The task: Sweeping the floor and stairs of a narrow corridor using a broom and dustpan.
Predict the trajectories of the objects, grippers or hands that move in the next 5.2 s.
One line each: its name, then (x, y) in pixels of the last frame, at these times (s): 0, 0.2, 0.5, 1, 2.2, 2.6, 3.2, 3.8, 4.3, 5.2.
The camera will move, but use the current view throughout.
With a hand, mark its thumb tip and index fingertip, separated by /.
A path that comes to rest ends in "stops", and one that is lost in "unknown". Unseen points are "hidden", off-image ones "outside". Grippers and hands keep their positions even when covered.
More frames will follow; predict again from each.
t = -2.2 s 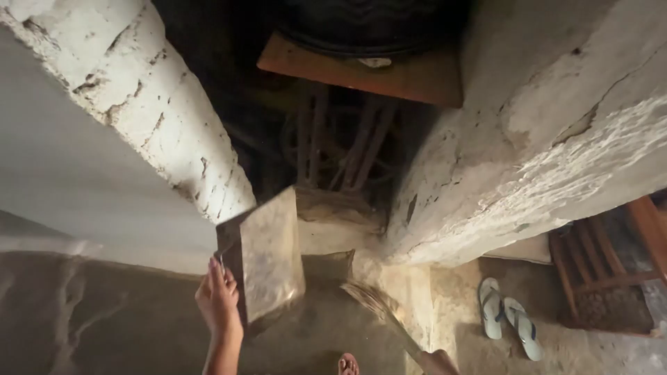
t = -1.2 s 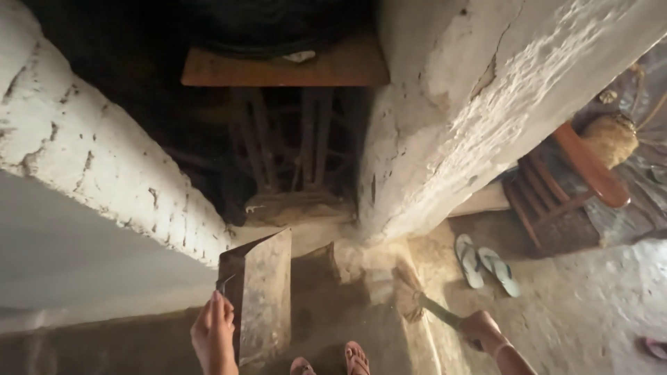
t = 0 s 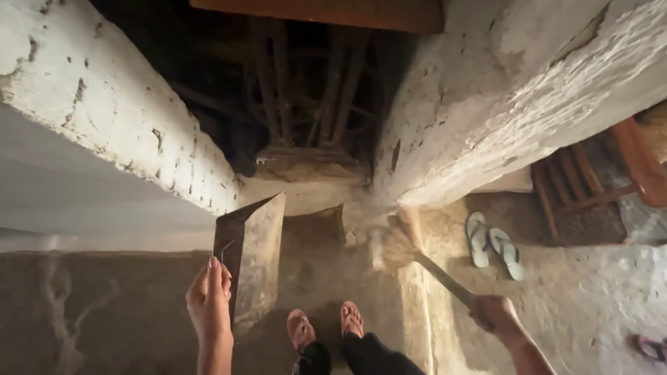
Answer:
metal dustpan: (250, 260) (266, 261) (270, 267) (239, 268) (222, 231) (221, 240) (180, 281) (166, 309) (154, 319) (91, 358)
straw broom with green handle: (425, 262) (447, 253) (390, 267) (435, 264) (345, 253) (368, 234) (306, 237) (282, 225) (268, 209) (283, 235)
left hand: (214, 261)/(228, 282) (229, 266)/(244, 284) (231, 273)/(248, 289) (205, 265)/(221, 282) (199, 223)/(212, 239) (195, 233)/(210, 247) (154, 275)/(173, 285) (142, 320)/(161, 327) (130, 328)/(150, 333) (53, 366)/(78, 367)
right hand: (472, 298)/(470, 305) (465, 293)/(466, 291) (407, 301)/(408, 298) (460, 304)/(457, 298) (397, 269)/(399, 267) (414, 272)/(418, 268) (363, 253)/(361, 257) (289, 242)/(292, 245) (307, 227)/(306, 220) (307, 255)/(311, 249)

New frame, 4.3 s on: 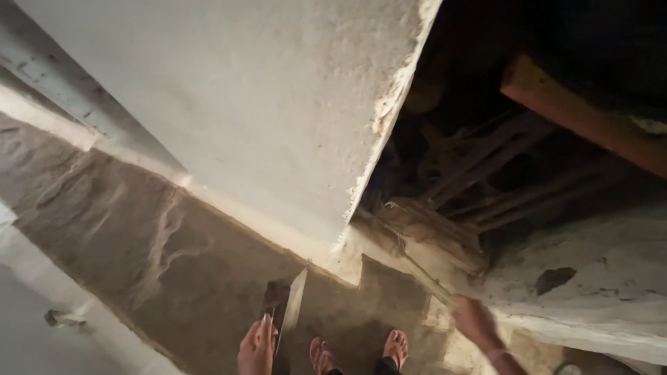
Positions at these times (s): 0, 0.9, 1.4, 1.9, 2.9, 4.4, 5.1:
metal dustpan: (283, 318) (232, 329) (170, 343) (220, 374) outside outside outside
straw broom with green handle: (412, 266) (407, 294) (367, 304) (350, 303) (314, 300) outside outside
left hand: (265, 316)/(274, 329) (207, 320)/(218, 330) (150, 341)/(169, 348) outside outside outside outside
right hand: (448, 307)/(446, 298) (426, 329)/(430, 325) (444, 339)/(439, 333) unknown

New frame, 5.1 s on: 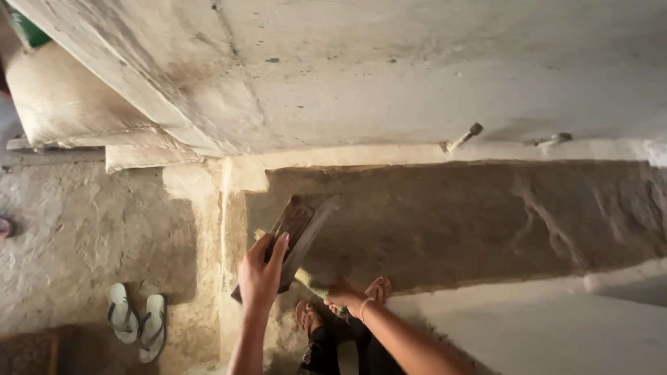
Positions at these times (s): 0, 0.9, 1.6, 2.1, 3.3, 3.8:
metal dustpan: (291, 240) (246, 237) (201, 250) (190, 221) (134, 148) (150, 139)
straw broom with green handle: (311, 283) (306, 279) (351, 211) (259, 233) (199, 167) (299, 167)
left hand: (283, 236)/(283, 246) (230, 239)/(235, 252) (188, 261)/(194, 271) (175, 228)/(182, 241) (125, 155)/(131, 168) (140, 135)/(146, 151)
right hand: (327, 299)/(328, 299) (332, 304)/(331, 302) (360, 240)/(361, 244) (286, 238)/(290, 235) (233, 178)/(233, 182) (295, 198)/(297, 203)

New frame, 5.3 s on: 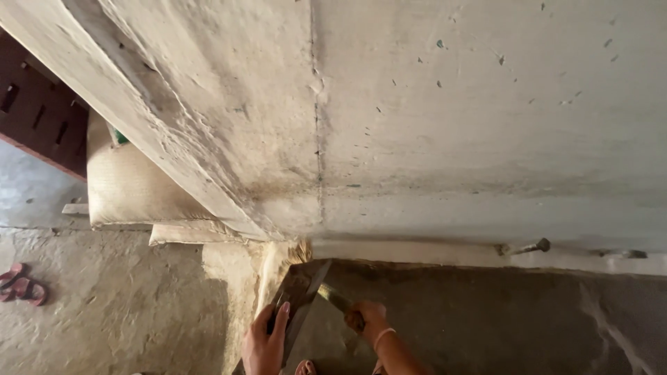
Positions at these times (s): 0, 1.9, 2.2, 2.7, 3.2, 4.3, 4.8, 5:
metal dustpan: (292, 304) (290, 302) (294, 311) (306, 300) (321, 307) (393, 305) (409, 302) (413, 300)
straw broom with green handle: (326, 293) hidden hidden (410, 329) hidden (404, 351) (487, 342) (473, 329)
left hand: (284, 306)/(278, 308) (280, 308)/(276, 306) (283, 313)/(279, 308) (304, 300)/(296, 296) (313, 306)/(306, 300) (392, 295)/(384, 300) (417, 293)/(406, 293) (423, 292)/(411, 291)

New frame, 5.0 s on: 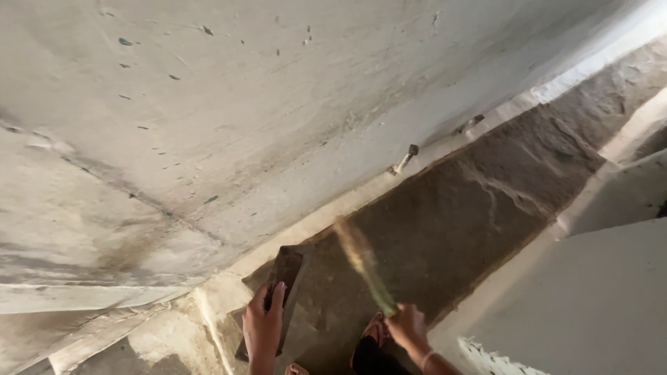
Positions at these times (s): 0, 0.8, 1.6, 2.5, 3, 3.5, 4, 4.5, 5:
metal dustpan: (279, 295) (274, 303) (293, 276) (304, 256) (290, 213) (304, 144) (311, 141) stops
straw broom with green handle: (367, 270) (403, 271) (393, 269) (346, 257) (398, 230) (346, 219) (420, 194) (364, 209) (441, 189)
left hand: (281, 284)/(278, 286) (279, 290)/(274, 292) (298, 265)/(295, 274) (305, 247)/(299, 252) (295, 206)/(282, 185) (288, 125)/(321, 95) (289, 121)/(310, 86) stops
right hand: (388, 312)/(400, 304) (421, 296)/(422, 303) (426, 290)/(428, 294) (368, 265)/(373, 269) (409, 255)/(415, 258) (386, 228)/(386, 227) (436, 215)/(438, 219) (400, 214)/(405, 219) (449, 219)/(451, 223)

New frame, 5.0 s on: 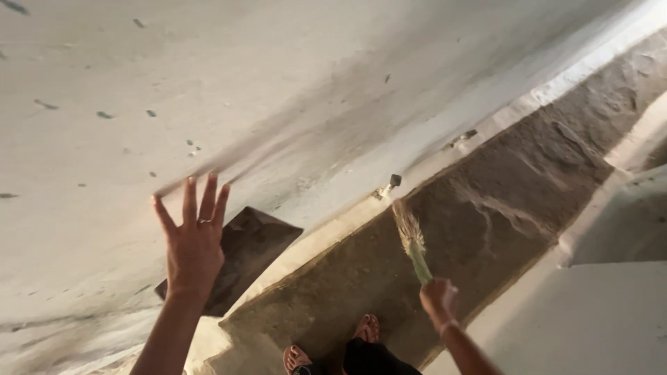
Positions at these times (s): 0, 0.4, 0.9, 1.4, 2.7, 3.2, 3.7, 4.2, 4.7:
metal dustpan: (236, 258) (269, 246) (309, 219) (317, 226) (424, 197) (469, 190) (466, 193) (471, 207) (486, 210)
straw broom with green handle: (416, 253) (357, 270) (446, 261) (402, 283) hidden (421, 303) (467, 289) (425, 313) (440, 354)
left hand: (201, 231)/(224, 184) (257, 220)/(293, 180) (288, 202)/(308, 162) (319, 210)/(336, 193) (452, 182)/(445, 183) (471, 160)/(472, 171) (475, 172)/(473, 186) (478, 188)/(475, 199) (494, 197)/(491, 210)
right hand: (424, 292)/(427, 295) (403, 296)/(405, 298) (454, 299)/(460, 299) (446, 315)/(445, 314) unknown

